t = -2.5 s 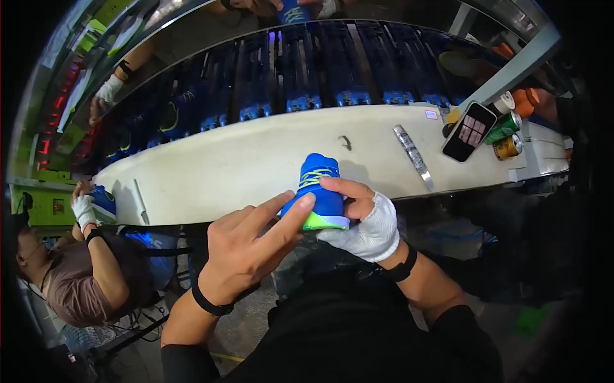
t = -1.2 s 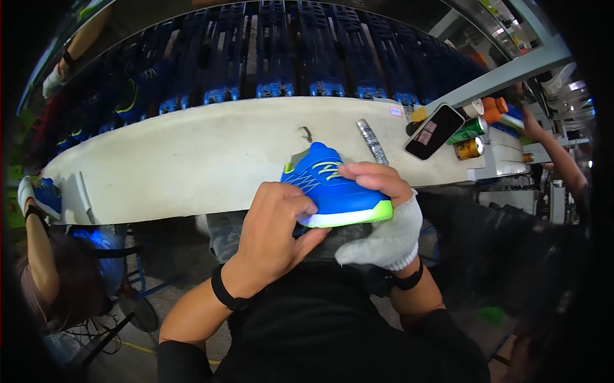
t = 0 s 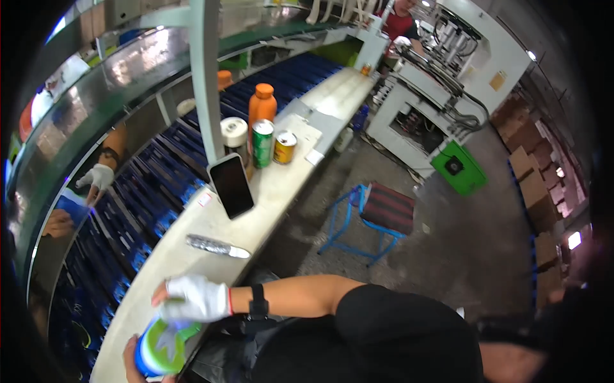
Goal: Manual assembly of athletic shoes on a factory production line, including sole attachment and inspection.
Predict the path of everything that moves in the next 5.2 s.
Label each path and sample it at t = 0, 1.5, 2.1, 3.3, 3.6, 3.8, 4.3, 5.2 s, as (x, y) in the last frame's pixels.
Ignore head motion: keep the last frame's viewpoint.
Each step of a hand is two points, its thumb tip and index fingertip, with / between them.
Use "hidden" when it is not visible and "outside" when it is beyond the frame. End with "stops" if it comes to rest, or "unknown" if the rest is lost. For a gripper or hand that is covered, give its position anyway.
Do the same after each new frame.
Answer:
blue athletic shoe with white and green sole: (163, 347) (177, 244) (160, 341) outside hidden hidden hidden outside
left hand: (170, 368)/(135, 341) (164, 282)/(135, 256) (213, 371)/(153, 344) (172, 315)/(146, 311) (170, 317)/(146, 313) (168, 312)/(147, 306) (156, 324)/(140, 316) (163, 317)/(147, 314)
right hand: (164, 318)/(156, 300) (141, 234)/(131, 218) (204, 342)/(162, 309) unknown

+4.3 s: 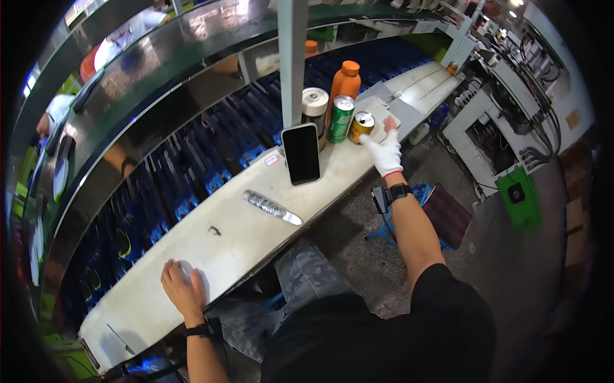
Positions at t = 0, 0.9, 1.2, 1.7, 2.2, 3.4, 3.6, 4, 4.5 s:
yellow drink can: (361, 127) hidden hidden hidden (352, 169) (357, 127) stops
blue shoe upper with green laces: (128, 235) (128, 235) (128, 235) (128, 235) (128, 235) (160, 268) (182, 272) (174, 275) (216, 263)
white and green shoe sole: (62, 170) (62, 170) (62, 170) (62, 170) (62, 170) (62, 170) (62, 170) (77, 147) (99, 164)
left hand: (190, 274)/(177, 264) (199, 269)/(184, 262) (199, 257)/(190, 251) (195, 266)/(185, 261) (168, 258)/(148, 243) (138, 279)/(149, 275) (158, 279)/(154, 279) (197, 255)/(188, 233) (209, 289)/(204, 272)

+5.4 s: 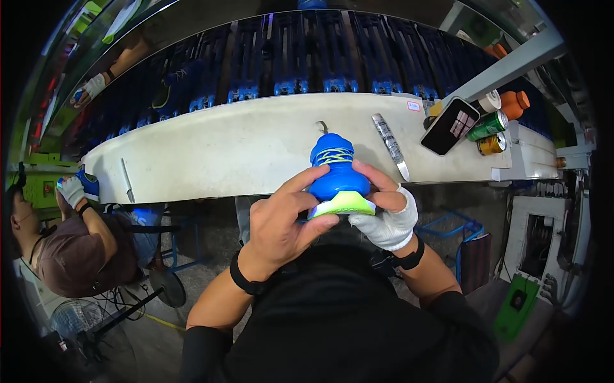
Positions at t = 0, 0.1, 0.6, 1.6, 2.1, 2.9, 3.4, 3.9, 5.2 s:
blue shoe upper with green laces: (336, 172) (335, 172) (317, 172) (304, 192) (351, 178) (338, 180) (276, 158) (275, 138) (277, 166)
white and green shoe sole: (342, 206) (342, 206) (312, 205) (313, 235) (364, 208) (348, 212) (320, 143) (318, 125) (288, 184)
left hand: (340, 219)/(315, 200) (339, 219)/(312, 202) (306, 218)/(278, 198) (296, 242)/(300, 194) (346, 216)/(337, 197) (320, 210)/(315, 184) (279, 190)/(259, 131) (272, 165)/(254, 115) (266, 207)/(267, 147)
right hand: (345, 218)/(369, 200) (342, 219)/(368, 200) (315, 211)/(345, 203) (330, 201)/(337, 176) (352, 238)/(380, 172) (354, 229)/(376, 192) (289, 184)/(293, 107) (326, 100)/(302, 77) (307, 185)/(322, 162)

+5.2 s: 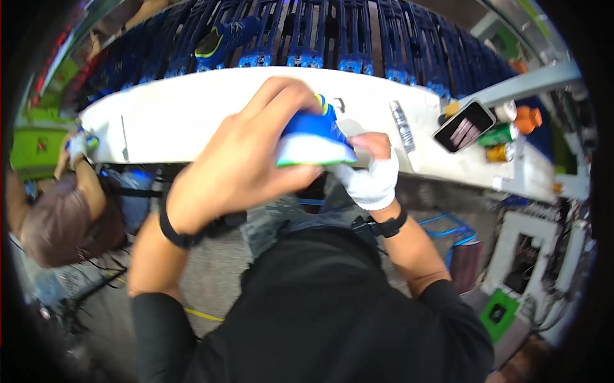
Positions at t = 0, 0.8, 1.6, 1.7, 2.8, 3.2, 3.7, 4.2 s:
blue shoe upper with green laces: (315, 129) (291, 139) (429, 100) (455, 95) hidden hidden hidden hidden
white and green shoe sole: (315, 153) (291, 167) (423, 132) (447, 129) hidden hidden hidden hidden
blue shoe upper with green laces: (226, 40) (226, 40) (226, 40) (226, 40) (247, 39) (265, 103) (245, 117) (314, 133)
white and green shoe sole: hidden hidden outside outside outside outside outside (391, 135)
left hand: (299, 169)/(316, 105) (284, 179)/(276, 128) (300, 130)/(291, 135) (301, 133)/(292, 137) (236, 52)/(221, 43) (231, 95)/(233, 107) (300, 127)/(309, 103) (305, 166)/(309, 136)
right hand: (331, 157)/(354, 136) (308, 181)/(317, 112) (500, 150)/(516, 112) (537, 154)/(535, 114) outside outside outside (394, 145)/(404, 129)

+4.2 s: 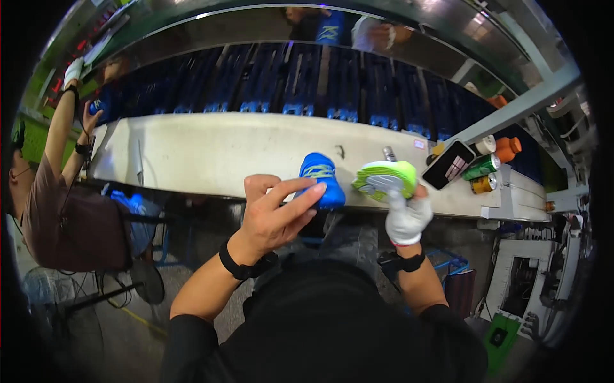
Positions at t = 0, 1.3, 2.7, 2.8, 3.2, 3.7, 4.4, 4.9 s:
blue shoe upper with green laces: (321, 182) (321, 187) (270, 198) (270, 200) (268, 200) (350, 196) (334, 200) (340, 209)
white and green shoe sole: (386, 180) (329, 223) (268, 223) (269, 223) (268, 220) (364, 222) (362, 236) (351, 247)
left hand: (311, 207)/(316, 182) (321, 223)/(294, 216) (261, 232)/(235, 177) (268, 233)/(236, 181) (264, 226)/(237, 184) (341, 232)/(332, 207) (336, 245)/(322, 234) (334, 257)/(333, 223)
right hand: (387, 189)/(397, 175) (327, 226)/(350, 215) (286, 224)/(297, 205) (289, 225)/(296, 204) (280, 220)/(287, 200) (340, 251)/(364, 192) (331, 253)/(352, 204) (337, 257)/(351, 234)

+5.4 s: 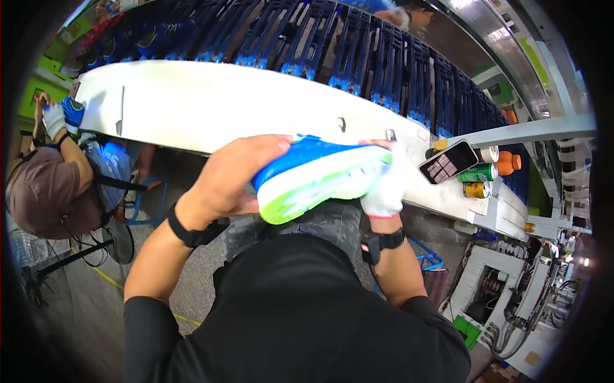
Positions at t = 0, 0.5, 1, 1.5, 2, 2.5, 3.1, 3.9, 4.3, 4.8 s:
blue shoe upper with green laces: (307, 153) (302, 128) (311, 120) (370, 151) (327, 171) (273, 165) (267, 161) (288, 161) (376, 162) (390, 140)
white and green shoe sole: (324, 184) (343, 132) (332, 120) (388, 143) (337, 201) (276, 189) (267, 184) (301, 184) (368, 184) (382, 160)
left hand: (285, 193)/(287, 148) (301, 159)/(308, 94) (305, 140)/(295, 93) (359, 165)/(355, 127) (308, 225)/(343, 158) (260, 208)/(253, 147) (253, 194)/(251, 144) (278, 196)/(249, 118) (278, 120)/(267, 131) (294, 138)/(283, 140)
right hand: (387, 152)/(371, 143) (349, 119)/(351, 94) (341, 94)/(332, 77) (403, 118)/(376, 86) (316, 196)/(343, 145) (297, 186)/(312, 157) (296, 184)/(307, 180) (317, 225)/(342, 146) (382, 211)/(431, 163) (405, 168)/(447, 149)

